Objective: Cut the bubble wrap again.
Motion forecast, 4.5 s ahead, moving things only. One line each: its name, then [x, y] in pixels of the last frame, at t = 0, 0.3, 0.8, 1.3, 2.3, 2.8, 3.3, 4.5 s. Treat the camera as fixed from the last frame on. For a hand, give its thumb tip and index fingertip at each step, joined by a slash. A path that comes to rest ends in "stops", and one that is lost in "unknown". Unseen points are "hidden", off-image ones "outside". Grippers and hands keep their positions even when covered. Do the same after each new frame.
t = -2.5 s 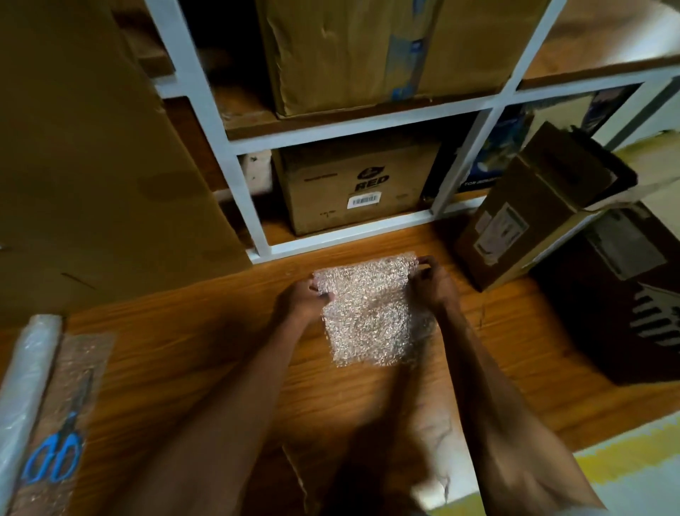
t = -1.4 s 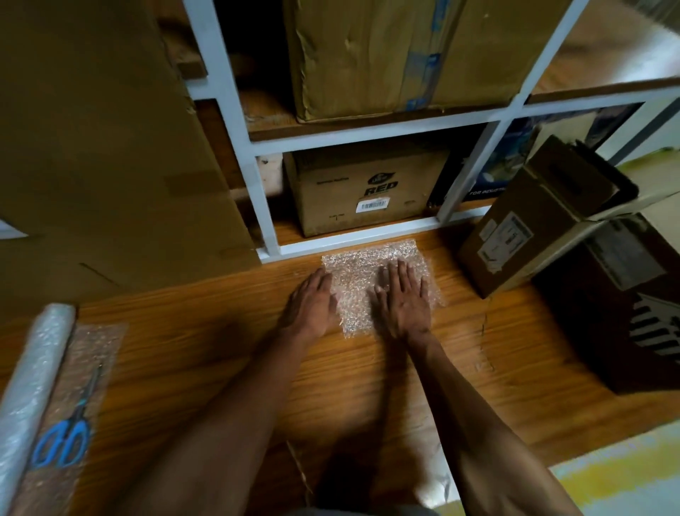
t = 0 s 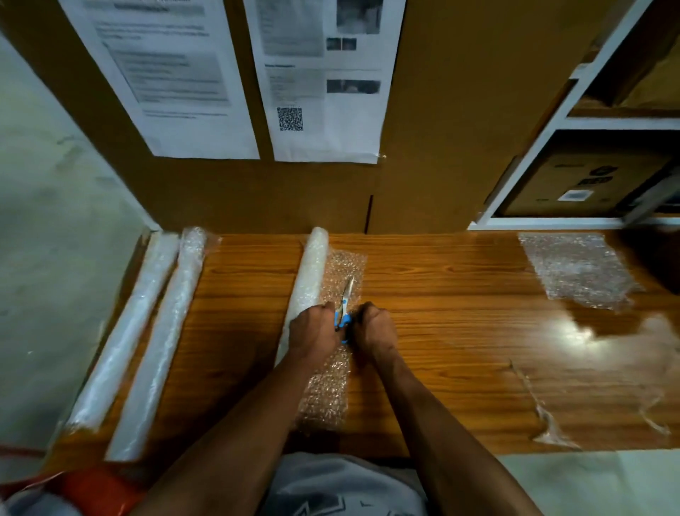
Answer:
blue-handled scissors: [343, 312] [340, 309] [328, 300] [332, 305] [360, 290] [373, 313] [348, 310] [350, 410]
bubble wrap roll: [305, 298] [305, 298] [305, 298] [313, 317] [348, 320] [342, 312] [331, 310] [322, 318]
left hand: [346, 329]/[330, 317] [345, 319]/[328, 315] [332, 316]/[323, 313] [331, 320]/[324, 311] [360, 305]/[345, 301] [369, 328]/[366, 324] [348, 316]/[344, 319] [358, 428]/[348, 422]
right hand: [353, 320]/[360, 320] [366, 318]/[370, 305] [361, 324]/[371, 309] [379, 322]/[386, 318] [460, 326]/[462, 333] [410, 347]/[421, 325] [388, 357]/[405, 330] [371, 429]/[372, 412]

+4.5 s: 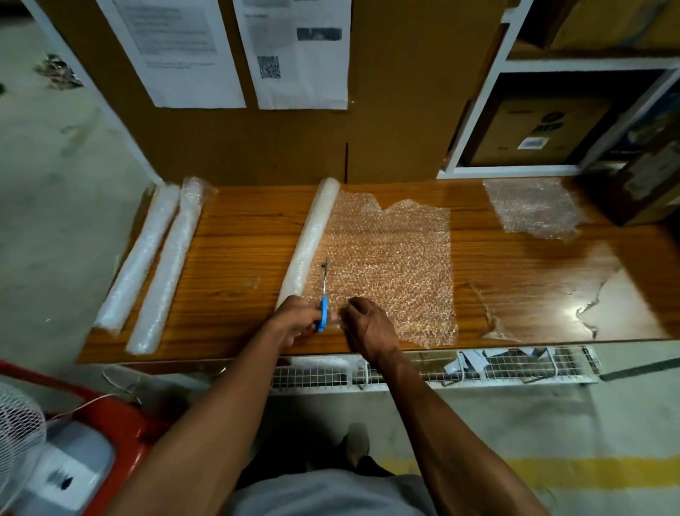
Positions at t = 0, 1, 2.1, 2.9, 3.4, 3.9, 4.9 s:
blue-handled scissors: [324, 302] [298, 347] [308, 342] [317, 328] [320, 327] [326, 318] [332, 309]
left hand: [332, 322]/[325, 320] [304, 354]/[301, 368] [313, 353]/[313, 358] [325, 336]/[317, 344] [332, 327]/[326, 335] [328, 326]/[332, 329] [338, 315]/[338, 323]
right hand: [345, 328]/[346, 316] [337, 321]/[342, 316] [337, 323]/[359, 293] [332, 315]/[358, 286] [333, 325]/[357, 286] [337, 313]/[348, 282] [340, 319]/[353, 280]

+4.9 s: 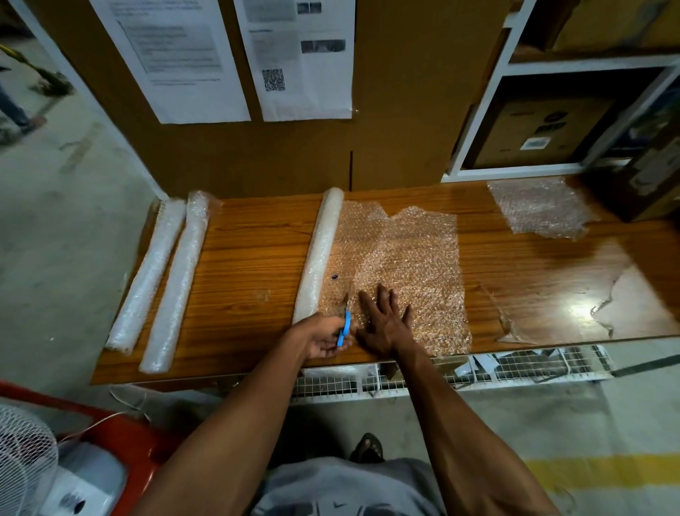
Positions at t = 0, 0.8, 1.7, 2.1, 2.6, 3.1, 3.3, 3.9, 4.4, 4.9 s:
blue-handled scissors: [346, 319] [349, 309] [354, 301] [353, 300] [357, 294] [356, 287] [356, 287] [362, 279] [359, 279] [364, 274]
left hand: [352, 325]/[353, 332] [355, 317]/[354, 326] [359, 308]/[360, 318] [356, 308]/[360, 310] [361, 302]/[365, 306] [359, 298]/[362, 301] [358, 298]/[362, 301] [367, 285]/[369, 297] [360, 288]/[365, 292] [372, 278]/[371, 288]
right hand: [354, 328]/[364, 288] [357, 323]/[367, 286] [362, 317]/[372, 283] [382, 297]/[393, 274] [383, 298]/[394, 275] [384, 299]/[394, 276] [382, 298]/[395, 274] [376, 297]/[379, 272] stops

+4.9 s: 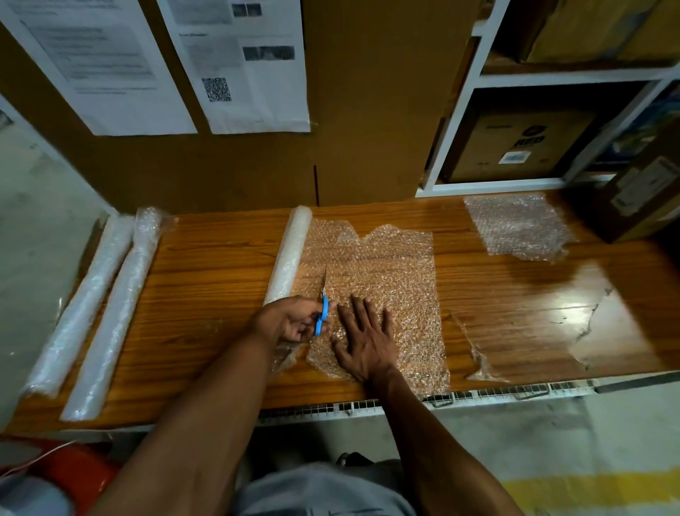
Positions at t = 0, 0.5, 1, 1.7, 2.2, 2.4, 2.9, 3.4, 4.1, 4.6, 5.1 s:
blue-handled scissors: [323, 304] [327, 302] [323, 288] [297, 277] [312, 255] [314, 251] [325, 235] [326, 227] [331, 207] [330, 197] [327, 205]
left hand: [332, 308]/[331, 319] [328, 311]/[332, 317] [332, 295]/[335, 299] [333, 289]/[328, 303] [326, 278]/[333, 286] [328, 286]/[332, 290] [343, 264]/[340, 280] [342, 266]/[338, 276] [350, 241]/[346, 255] [346, 240]/[342, 246] [344, 252]/[337, 256]
right hand: [334, 335]/[344, 302] [337, 336]/[347, 304] [337, 337]/[349, 304] [339, 294]/[351, 274] [336, 289]/[351, 263] [337, 288]/[352, 263] [337, 288]/[354, 265] [339, 288]/[355, 271] [342, 281]/[354, 254] [342, 280]/[354, 253] [348, 266]/[354, 254]

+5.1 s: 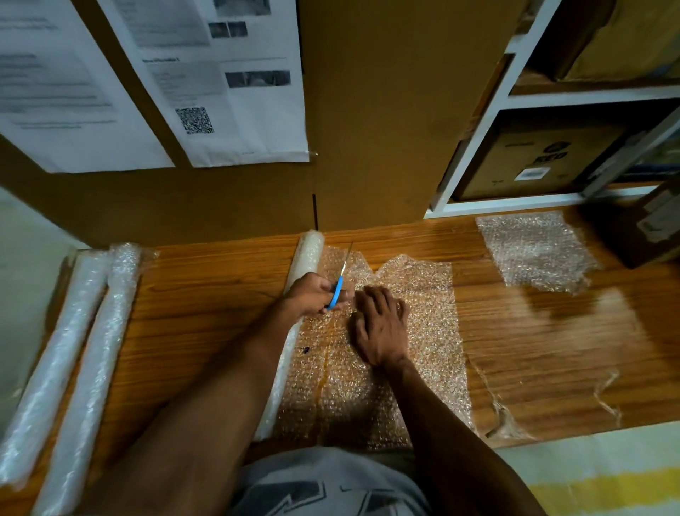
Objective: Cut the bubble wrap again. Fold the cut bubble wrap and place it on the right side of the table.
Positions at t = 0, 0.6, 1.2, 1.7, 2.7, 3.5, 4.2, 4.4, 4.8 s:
blue-handled scissors: [340, 283] [350, 312] [339, 304] [336, 302] [314, 319] stops
cut bubble wrap sheet: [393, 351] [394, 360] [394, 360] [394, 360] [388, 360] [408, 351] [407, 324] [403, 324] [422, 322]
left hand: [352, 298]/[343, 301] [341, 335]/[342, 331] [331, 328]/[326, 309] [327, 322]/[316, 306] [353, 340]/[360, 333] [364, 306]/[370, 300] [361, 275]/[362, 262] [357, 276]/[354, 261] [362, 273]/[379, 274]
right hand: [356, 311]/[361, 292] [361, 302]/[362, 307] [347, 298]/[349, 301] [343, 300]/[340, 301] [432, 364]/[435, 331] [461, 311]/[461, 313] [486, 297]/[481, 288] [486, 295]/[487, 289] [508, 316]/[494, 304]

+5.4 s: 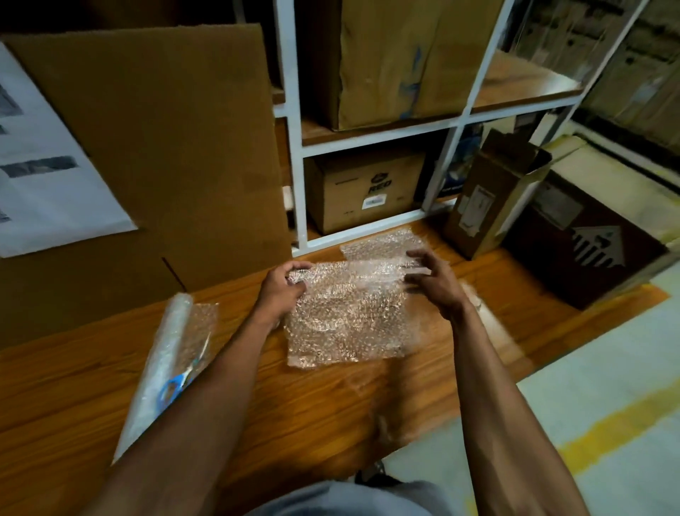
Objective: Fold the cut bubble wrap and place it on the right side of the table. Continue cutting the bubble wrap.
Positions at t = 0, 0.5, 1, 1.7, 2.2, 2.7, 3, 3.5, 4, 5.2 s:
blue-handled scissors: [181, 381] [181, 381] [181, 381] [181, 381] [181, 381] [181, 381] [181, 381] [181, 381] [192, 378] [152, 381]
bubble wrap roll: [155, 378] [155, 378] [155, 378] [155, 378] [155, 378] [155, 378] [155, 378] [155, 378] [155, 378] [160, 398]
cut bubble wrap sheet: [353, 311] [400, 268] [393, 261] [392, 258] [390, 263] [388, 262] [395, 261] stops
left hand: [309, 287]/[313, 266] [361, 263]/[364, 250] [351, 250]/[355, 237] [376, 246]/[369, 231] [389, 256]/[369, 238] [369, 254]/[351, 242] [363, 269]/[353, 263] [284, 331]/[285, 322] [187, 403]/[176, 391] [147, 397]/[138, 385]
right hand: [409, 280]/[406, 257] [450, 235]/[440, 230] [428, 233]/[419, 218] [403, 234]/[400, 221] [395, 244]/[397, 228] [407, 237]/[414, 227] [386, 258]/[386, 249] [309, 330]/[309, 323] [193, 386]/[212, 381] [206, 388]/[219, 387]

